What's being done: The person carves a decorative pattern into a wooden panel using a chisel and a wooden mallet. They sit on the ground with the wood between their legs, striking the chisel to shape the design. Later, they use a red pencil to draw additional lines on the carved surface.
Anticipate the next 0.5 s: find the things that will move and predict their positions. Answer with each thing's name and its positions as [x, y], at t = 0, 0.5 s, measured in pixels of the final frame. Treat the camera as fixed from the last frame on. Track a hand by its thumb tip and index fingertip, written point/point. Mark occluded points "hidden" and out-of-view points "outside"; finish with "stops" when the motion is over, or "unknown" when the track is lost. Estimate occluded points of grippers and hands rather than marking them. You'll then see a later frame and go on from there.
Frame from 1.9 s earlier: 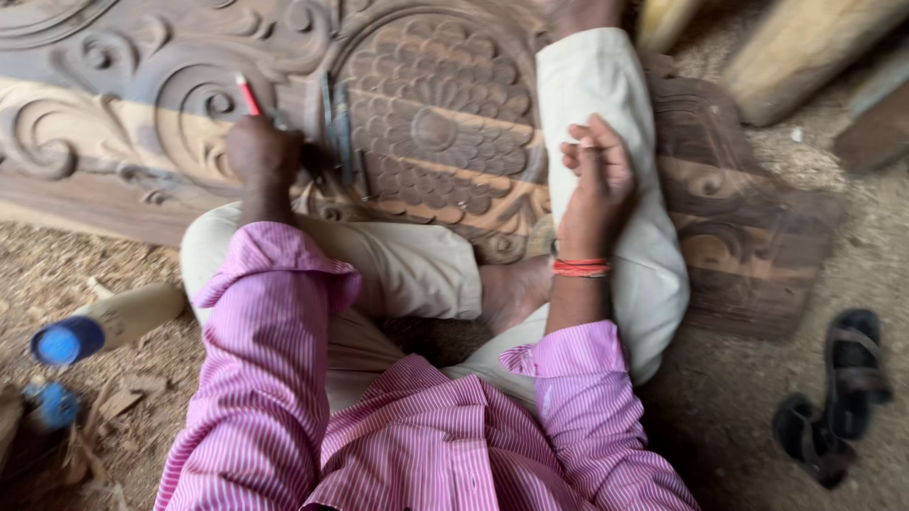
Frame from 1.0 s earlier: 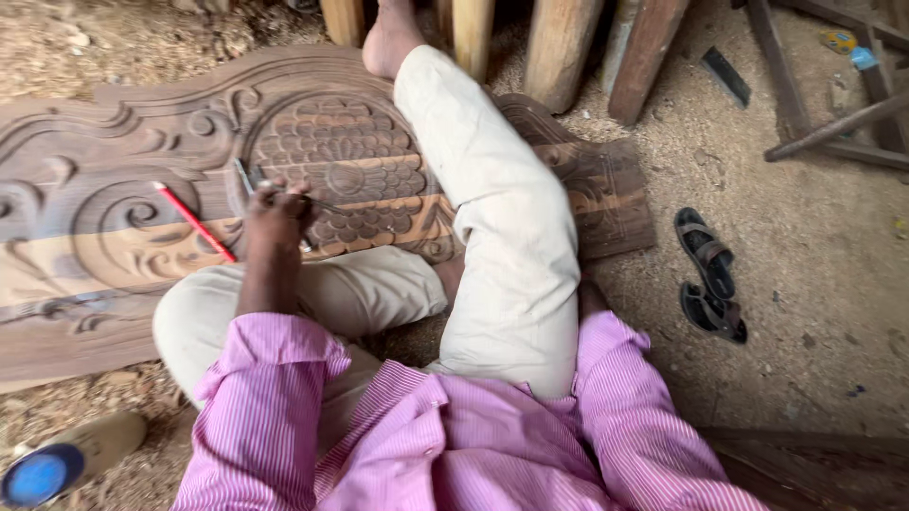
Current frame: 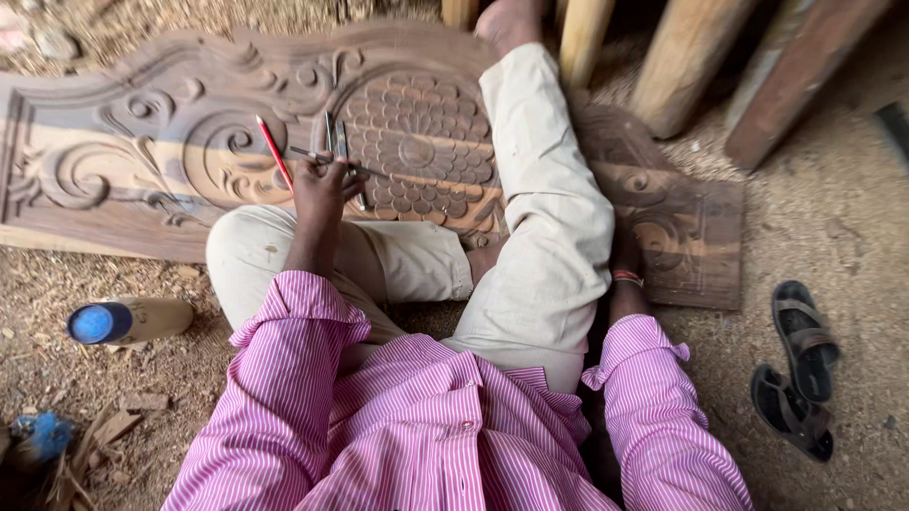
thin metal chisel: [338, 163] [358, 134]
left hand: [340, 158]/[332, 154] [361, 128]/[354, 128]
right hand: [610, 201]/[604, 198] [649, 260]/[648, 255]

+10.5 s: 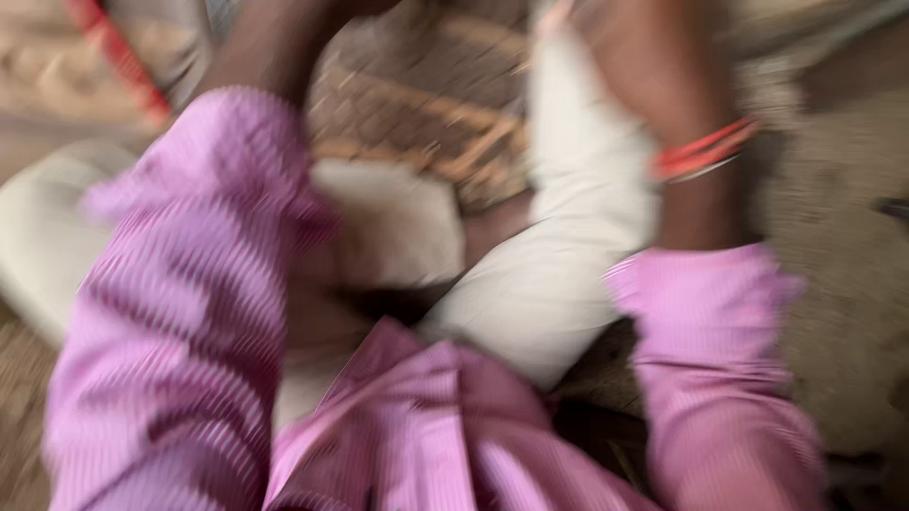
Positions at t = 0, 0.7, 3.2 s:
left hand: [375, 19]/[354, 22] [355, 11]/outside unknown

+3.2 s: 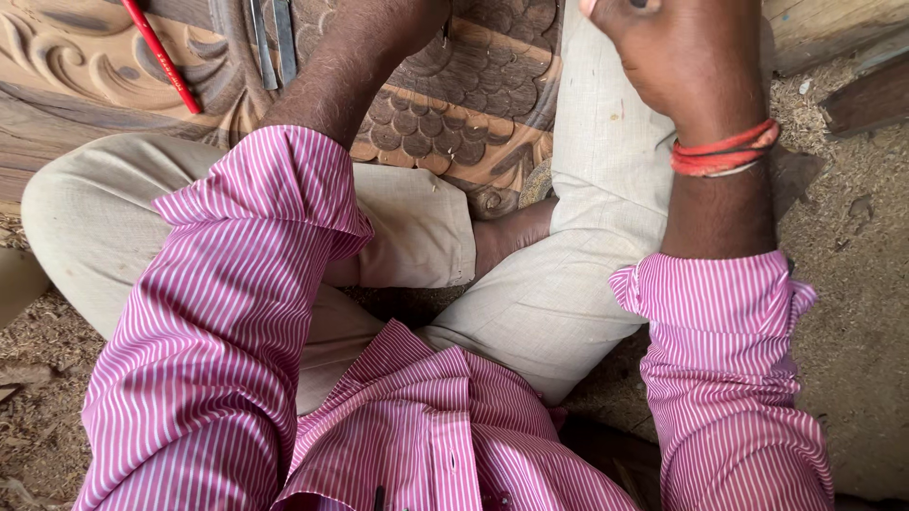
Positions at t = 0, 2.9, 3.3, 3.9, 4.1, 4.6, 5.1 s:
dark wooden stick mallet: hidden [636, 56] [590, 48] [668, 185] [645, 172] [648, 179] [713, 224]
thin metal chisel: hidden hidden [452, 25] outside outside [335, 26] [395, 16]

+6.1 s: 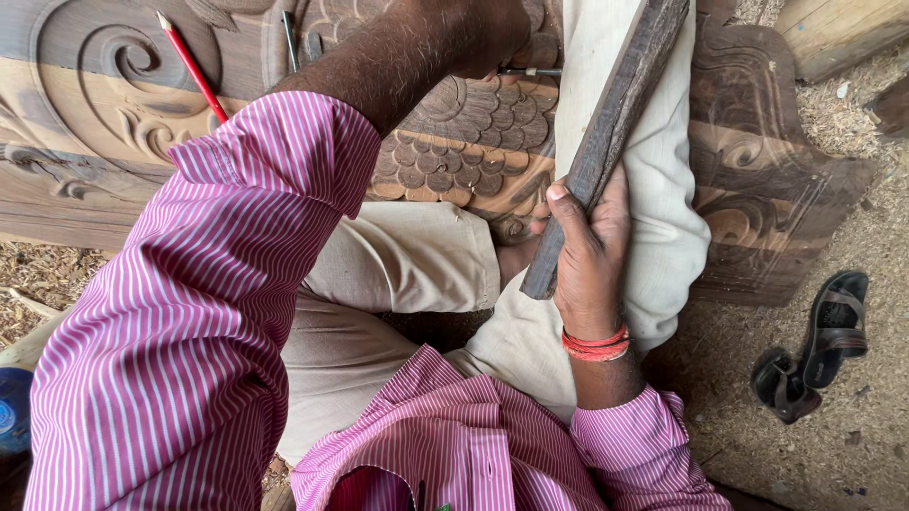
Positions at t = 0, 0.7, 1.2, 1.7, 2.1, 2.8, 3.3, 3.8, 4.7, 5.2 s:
dark wooden stick mallet: [608, 142] [596, 130] [601, 119] [606, 119] [599, 118] [588, 115] [600, 102] [625, 96] [623, 91] [593, 93]
thin metal chisel: [514, 71] [535, 75] [517, 67] [525, 60] [527, 49] [522, 43] [528, 33] [521, 29] [519, 26] [512, 21]
left hand: [503, 69]/[513, 67] [525, 67]/[524, 67] [502, 61]/[519, 68] [499, 55]/[523, 65] [502, 56]/[518, 58] [501, 39]/[508, 32] [502, 43]/[498, 30] [497, 40]/[502, 33] [488, 32]/[498, 28] [484, 33]/[495, 21]
right hand: [555, 188]/[587, 142] [547, 188]/[592, 151] [541, 185]/[602, 132] [555, 179]/[611, 131] [552, 179]/[600, 124] [564, 166]/[605, 106] [571, 150]/[625, 88] [588, 136]/[645, 79] [589, 134]/[647, 70] [576, 139]/[629, 67]

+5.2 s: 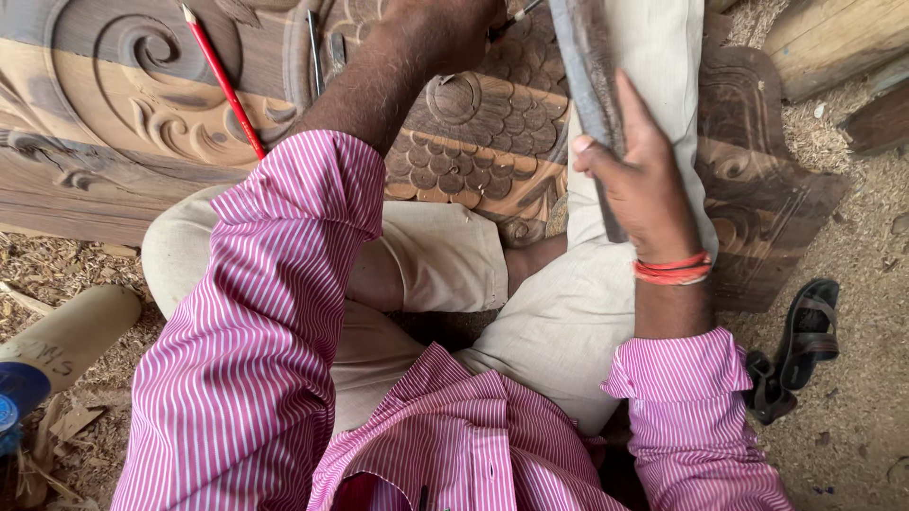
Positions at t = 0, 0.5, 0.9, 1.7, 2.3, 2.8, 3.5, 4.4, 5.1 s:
dark wooden stick mallet: [592, 92] [621, 85] [594, 74] [623, 63] [619, 65] [587, 65] [625, 62] [602, 127] [590, 121]
thin metal chisel: [508, 21] [493, 18] [487, 15] hidden hidden hidden hidden [398, 60] [443, 64]
left hand: [481, 33]/[491, 21] [484, 25]/[480, 11] [480, 22]/[478, 15] [470, 26]/[458, 26] [472, 27]/[459, 23] unknown
right hand: [577, 137]/[627, 68] [584, 123]/[637, 43] [584, 120]/[628, 37] [590, 81]/outside [588, 86]/outside [570, 103]/[591, 2] [590, 79]/[587, 9] [583, 162]/[584, 131] [573, 133]/[577, 111]

